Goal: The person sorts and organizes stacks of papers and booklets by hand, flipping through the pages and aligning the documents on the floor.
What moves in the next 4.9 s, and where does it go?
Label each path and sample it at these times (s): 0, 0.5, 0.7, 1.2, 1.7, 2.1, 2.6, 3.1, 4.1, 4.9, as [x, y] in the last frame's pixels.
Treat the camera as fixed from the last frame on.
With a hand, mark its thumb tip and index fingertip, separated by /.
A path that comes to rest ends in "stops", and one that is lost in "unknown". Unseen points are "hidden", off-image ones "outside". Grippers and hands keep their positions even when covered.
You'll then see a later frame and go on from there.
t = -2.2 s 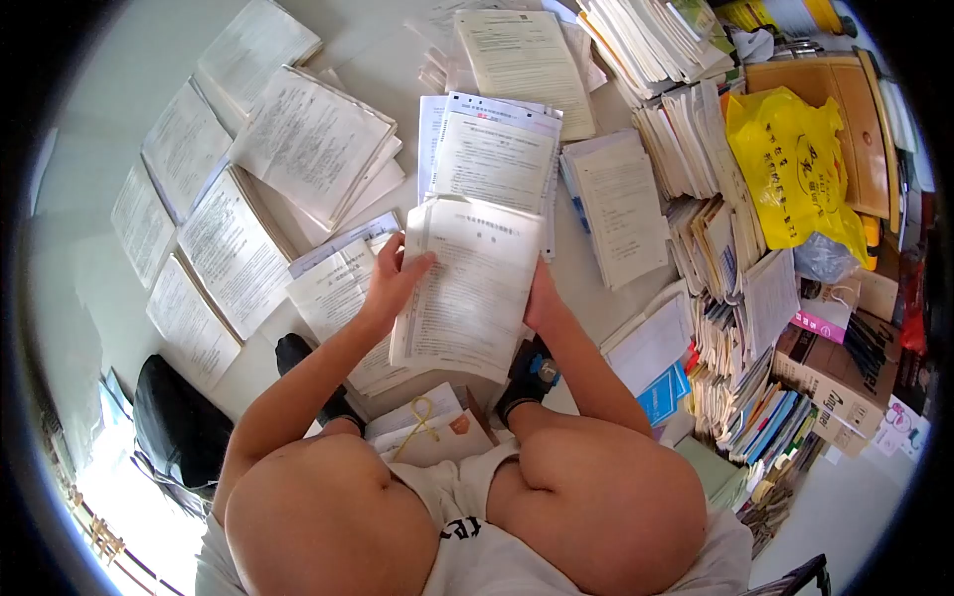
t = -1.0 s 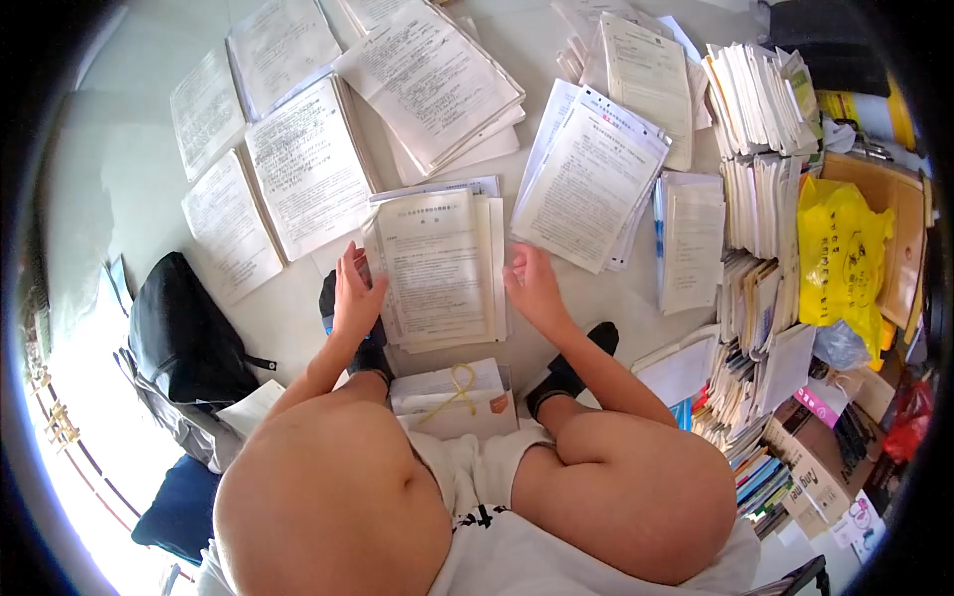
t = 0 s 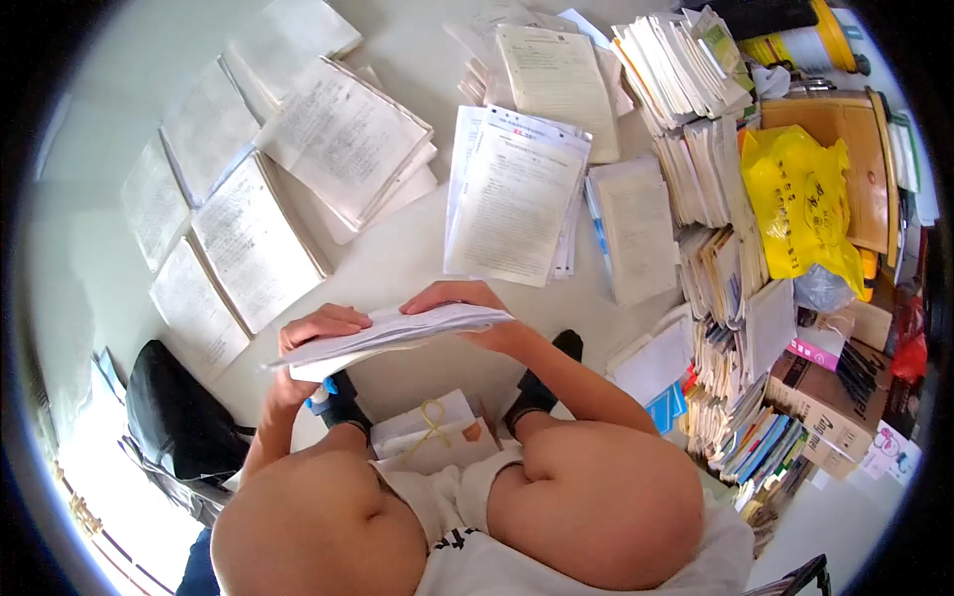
stack of cream exam papers: [391, 340] [375, 259] [380, 268] [396, 309] [406, 306] stops
paper stack with bluish-white backing sheet: [391, 326] [363, 236] [368, 246] [384, 288] [367, 237] stops
exam paper bundle with red heading: [514, 197] [514, 197] [514, 197] [514, 197] [514, 197] [538, 200] [543, 198] [546, 199] [545, 206] [569, 221]
left hand: [352, 358]/[360, 332] [357, 296]/[358, 289] [362, 301]/[361, 291] [340, 326]/[335, 308] [443, 227]/[435, 191] [489, 229]/[512, 190] [494, 253]/[532, 210] [490, 257]/[537, 230] [489, 261]/[513, 241] [500, 278]/[517, 267]
right hand: [430, 330]/[416, 314] [422, 278]/[428, 251] [429, 286]/[442, 257] [453, 332]/[463, 318] [558, 233]/[585, 215] [556, 229]/[578, 214] stops

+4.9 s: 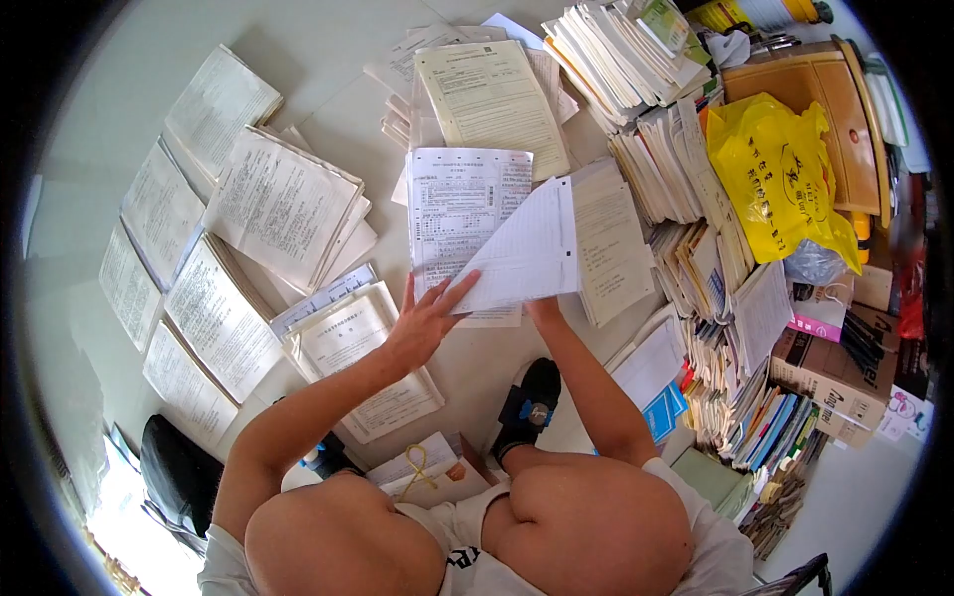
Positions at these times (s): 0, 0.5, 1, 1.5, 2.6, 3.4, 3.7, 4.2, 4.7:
exam paper bundle with red heading: [514, 256] [411, 268] [353, 325] [359, 321] [358, 319] [340, 264] stops
white handwritten answer sheet: [459, 212] [459, 212] [471, 243] [470, 242] [476, 223] [366, 386] [367, 351] [366, 342] [367, 341]
cream printed exam sheet: hidden hidden hidden hidden hidden [431, 266] [431, 266] [449, 258] [453, 253]
left hand: [451, 327]/[468, 312] [352, 331]/[309, 260] [325, 388]/[304, 354] [333, 384]/[310, 352] [334, 380]/[311, 353] [314, 365]/[322, 347] [307, 361]/[319, 352] [338, 367]/[326, 347] [338, 367]/[326, 347]
right hand: [515, 262]/[532, 239] [525, 253]/[535, 245] [510, 252]/[530, 243] [513, 223]/[528, 210] [563, 172]/[566, 172] [437, 264]/[444, 260] [411, 265]/[419, 263] [472, 223]/[486, 182] [517, 208]/[515, 201]

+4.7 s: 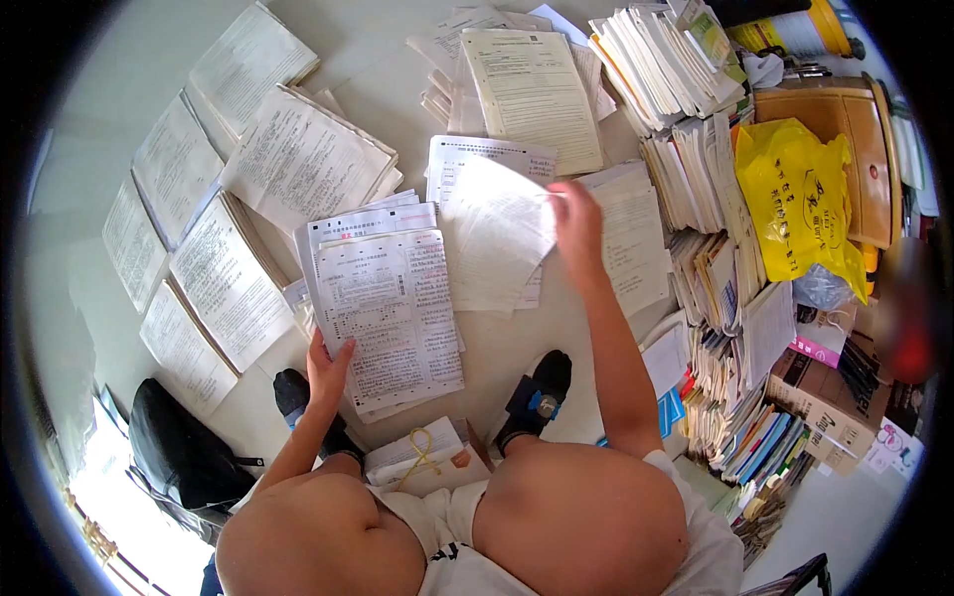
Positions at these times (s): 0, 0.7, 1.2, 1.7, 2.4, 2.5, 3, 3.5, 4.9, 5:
exam paper bundle with red heading: [365, 228] [366, 228] [366, 227] [371, 229] [427, 236] [469, 238] [478, 301] [489, 375] stops
white handwritten answer sheet: [388, 317] [382, 259] [381, 250] [386, 250] [441, 265] [469, 262] [502, 265] [535, 267] stops
cream printed exam sheet: [495, 234] [389, 342] [391, 333] [391, 333] [429, 352] [451, 350] [495, 335] [533, 322] stops
folded answer booklet with pink markings: [489, 155] [489, 155] [489, 221] [647, 247] [647, 262] [652, 267] [490, 300] [458, 280] [492, 270] [491, 269]
left hand: [351, 342]/[339, 320] [332, 330]/[330, 315] [358, 341]/[336, 317] [356, 342]/[333, 317] [378, 352]/[365, 314] [403, 345]/[389, 305] [454, 300]/[476, 287] [465, 320]/[416, 246] [388, 286]/[361, 230] [390, 290]/[366, 231]
right hand: [554, 197]/[553, 190] [422, 290]/[416, 274] [536, 229]/[550, 218] [646, 244]/[609, 227] [630, 258]/[582, 251] [638, 262]/[590, 256] [536, 285]/[534, 279] [470, 313]/[467, 295] [535, 262]/[515, 250] [537, 262]/[516, 249]

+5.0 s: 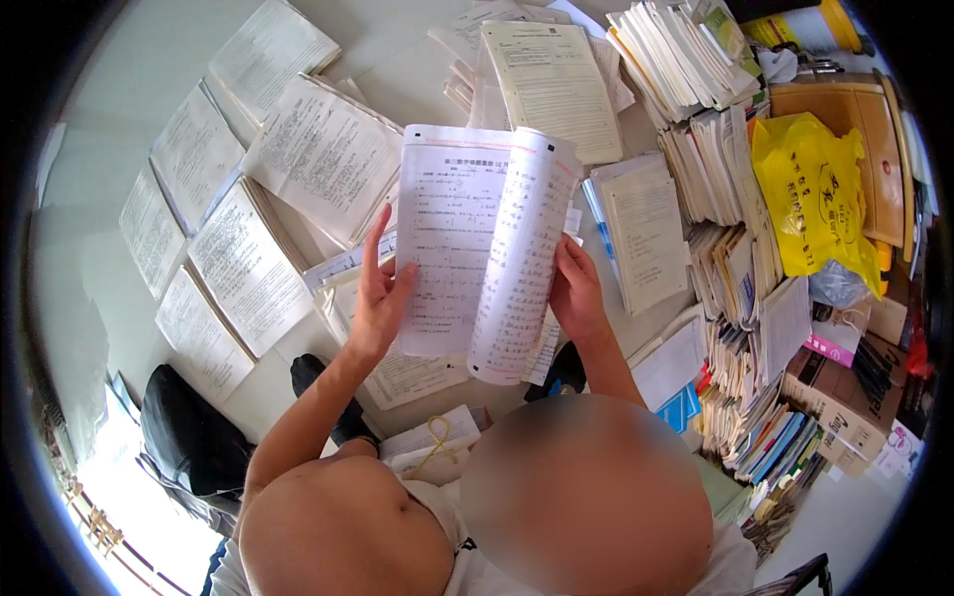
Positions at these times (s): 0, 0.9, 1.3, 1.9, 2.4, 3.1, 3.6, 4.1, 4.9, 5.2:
folded answer booklet with pink markings: [514, 253] [533, 262] [520, 259] [530, 261] [515, 264] [500, 259] [500, 259] [500, 259] [495, 267] [528, 275]
loose white math worksheet: [443, 247] [447, 267] [380, 275] [359, 307] [346, 326] [440, 317] [672, 372] [664, 373] [691, 382] [691, 382]
left hand: [414, 270]/[392, 212] [389, 276]/[385, 277] [329, 289]/[331, 288] [312, 331]/[315, 326] [306, 350]/[308, 341] [369, 329]/[367, 319] [474, 342]/[477, 332] [376, 388]/[383, 379] [466, 234]/[445, 210] [537, 306]/[539, 261]
right hand: [560, 245]/[539, 233] [633, 253]/[626, 259] [640, 254]/[634, 261] [637, 245]/[639, 252] [596, 249]/[599, 256] [487, 333]/[488, 308] [677, 379]/[671, 381] [664, 397]/[669, 401] [506, 340]/[526, 304] [523, 309]/[523, 285]

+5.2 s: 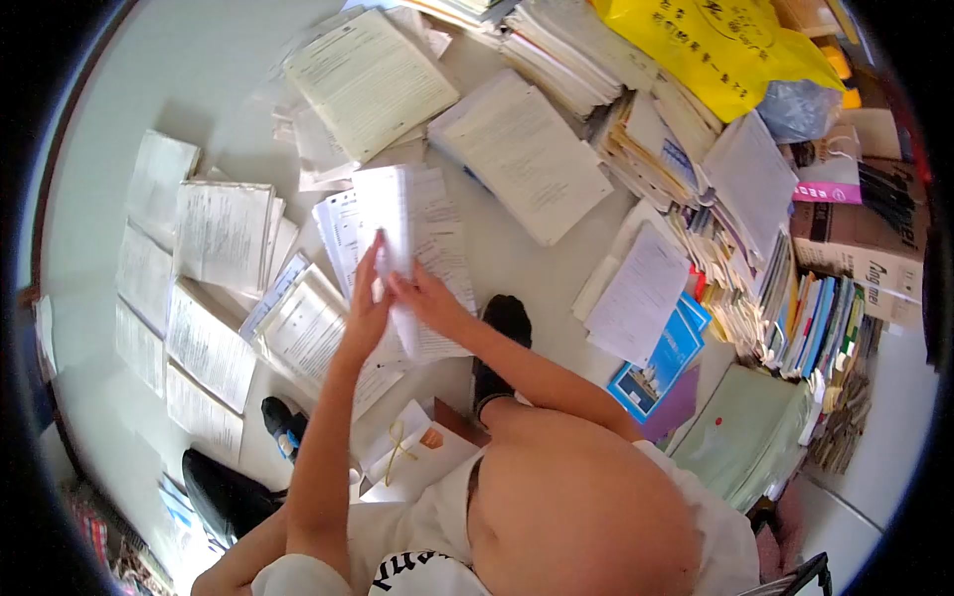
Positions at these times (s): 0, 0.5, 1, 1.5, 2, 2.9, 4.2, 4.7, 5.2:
folded answer booklet with pink markings: [391, 253] [403, 260] [409, 255] [405, 258] [400, 258] [460, 252] [400, 270] [406, 269] [425, 267]
left hand: [392, 279]/[378, 236] [419, 302]/[384, 249] [405, 296]/[380, 254] [382, 277]/[387, 262] [378, 280]/[384, 274] [347, 294]/[347, 278] [337, 289]/[346, 283] [353, 294]/[353, 295] [354, 295]/[355, 295]
right hand: [386, 287]/[390, 264] [410, 279]/[398, 274] [402, 272]/[399, 263] [392, 286]/[401, 245] [400, 278]/[409, 258] [576, 216]/[569, 215] [442, 261]/[433, 260] [447, 262]/[436, 264] [488, 246]/[469, 245]

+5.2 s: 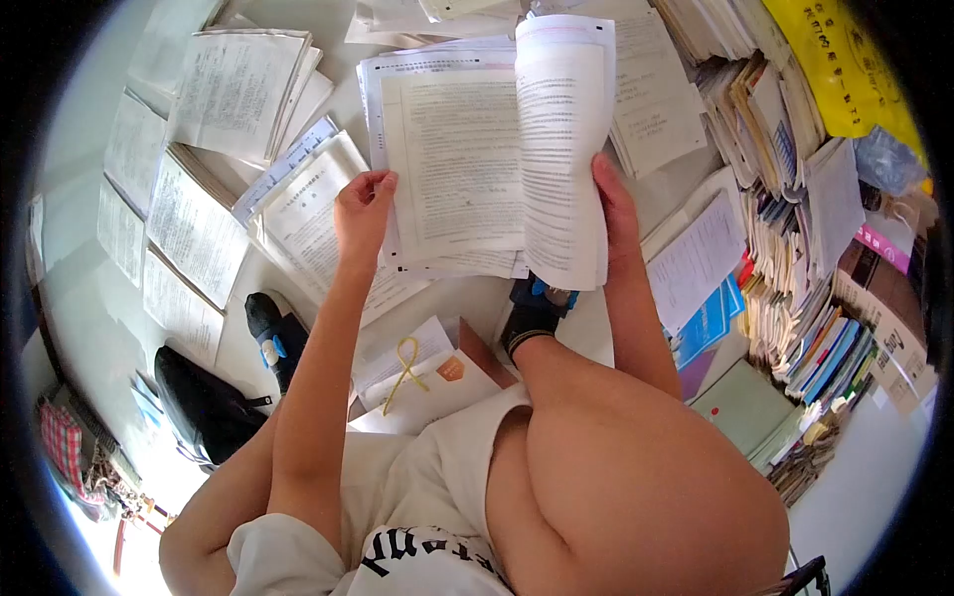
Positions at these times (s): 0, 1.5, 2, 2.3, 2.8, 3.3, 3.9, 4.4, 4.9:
folded answer booklet with pink markings: [492, 161] [489, 147] [486, 135] [485, 138] [511, 139] [504, 141] [559, 156] stops
left hand: [392, 177]/[390, 178] [428, 196]/[426, 183] [473, 202]/[476, 167] [457, 179]/[452, 143] [485, 196]/[470, 149] [474, 192]/[467, 159] [405, 176]/[407, 168] [411, 172]/[428, 177] [404, 167]/[431, 175]
right hand: [595, 156]/[565, 147] [578, 164]/[591, 125] [486, 145]/[503, 102] [472, 161]/[477, 143] [498, 184]/[505, 142] [501, 171]/[511, 154] [690, 175]/[679, 164] [689, 176]/[676, 163] [688, 173]/[692, 168]

